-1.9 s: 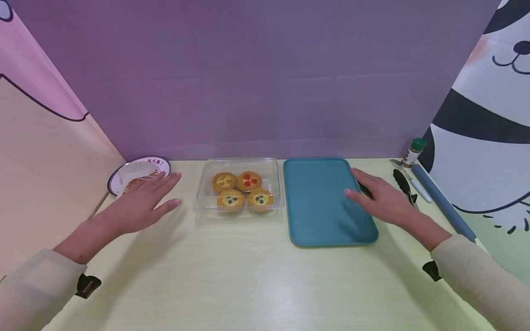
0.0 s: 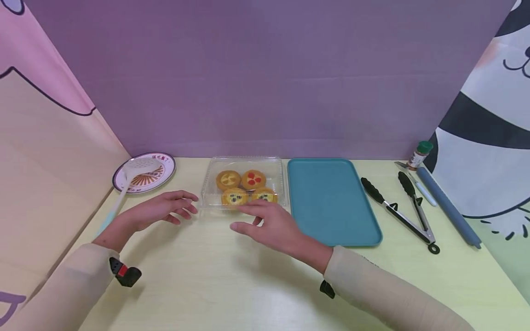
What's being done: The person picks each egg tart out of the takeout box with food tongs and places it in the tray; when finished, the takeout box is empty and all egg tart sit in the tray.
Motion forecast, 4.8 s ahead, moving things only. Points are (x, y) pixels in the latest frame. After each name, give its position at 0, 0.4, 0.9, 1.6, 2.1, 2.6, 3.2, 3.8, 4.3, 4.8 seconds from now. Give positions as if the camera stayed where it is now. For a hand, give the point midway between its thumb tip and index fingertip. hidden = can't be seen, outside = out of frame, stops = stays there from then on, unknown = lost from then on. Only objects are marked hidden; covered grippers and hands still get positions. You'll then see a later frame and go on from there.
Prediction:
left hand: (188, 201) (189, 204) (191, 204) (195, 207) (197, 212) (202, 211) stops
right hand: (227, 215) (221, 213) (212, 218) (205, 214) (204, 212) (211, 210) (211, 207) (212, 207) (211, 205) (211, 199)

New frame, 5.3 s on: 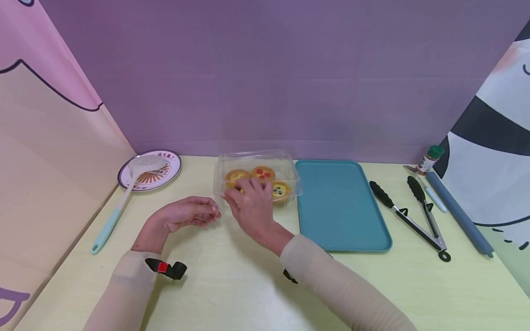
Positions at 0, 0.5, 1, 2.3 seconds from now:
clear plastic takeout box with hinged lid: (258, 177) (258, 176) (258, 173) (258, 160)
right hand: (217, 193) (216, 191) (216, 172) (241, 121)

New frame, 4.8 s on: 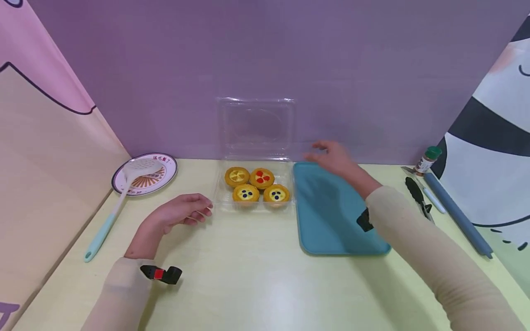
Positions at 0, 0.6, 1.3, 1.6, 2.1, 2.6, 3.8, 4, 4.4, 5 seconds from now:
black-tipped metal food tongs: (422, 208) (422, 208) (422, 208) (422, 208) (417, 215) (418, 215) (419, 204) (418, 195) (404, 186) (363, 189)
right hand: (300, 152) (360, 182) (401, 199) (405, 203) (402, 209) (401, 209) (399, 194) (397, 184) (376, 176) (336, 183)

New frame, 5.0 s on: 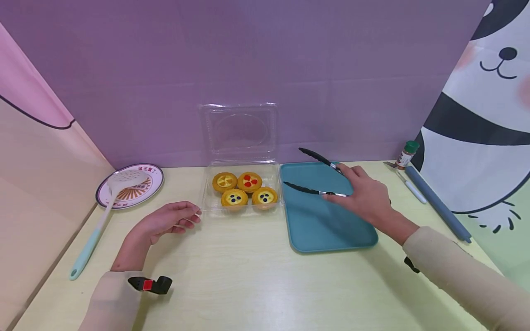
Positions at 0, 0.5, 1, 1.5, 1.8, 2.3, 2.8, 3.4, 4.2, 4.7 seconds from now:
black-tipped metal food tongs: (337, 182) (310, 184) (297, 182) (283, 180) (275, 180) (268, 180) (261, 181) (255, 182) stops
right hand: (322, 182) (296, 184) (284, 181) (268, 179) (262, 179) (254, 180) (245, 179) (240, 179) stops

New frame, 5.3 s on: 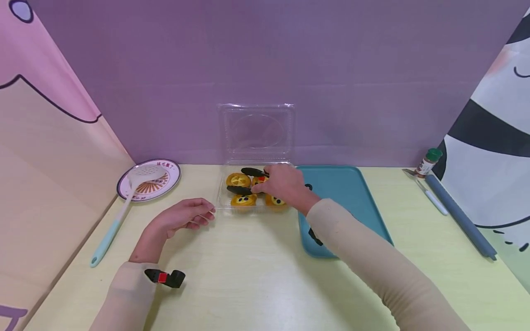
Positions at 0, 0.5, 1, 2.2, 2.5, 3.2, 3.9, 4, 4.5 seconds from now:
black-tipped metal food tongs: (267, 182) (266, 182) (266, 181) (272, 179) (277, 177) (291, 172) (318, 170) (325, 170) (346, 171)
egg tart with yellow fruit topping: (238, 181) (238, 181) (239, 180) (240, 175) (245, 173) (258, 167) (282, 160) (288, 160) (311, 160)
right hand: (251, 180) (250, 181) (251, 179) (256, 175) (261, 173) (276, 169) (304, 166) (310, 166) (333, 167)

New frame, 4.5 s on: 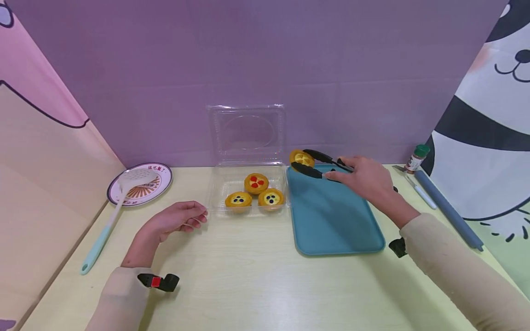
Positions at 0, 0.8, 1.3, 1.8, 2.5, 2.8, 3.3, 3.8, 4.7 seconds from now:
black-tipped metal food tongs: (336, 170) (340, 177) (337, 178) (336, 179) (335, 179) (335, 179) (335, 178) (334, 175) (312, 176)
egg tart with yellow fruit topping: (301, 160) (308, 171) (306, 173) stops
right hand: (323, 166) (324, 175) (322, 176) (321, 176) (320, 176) (319, 176) (320, 175) (320, 172) (299, 173)

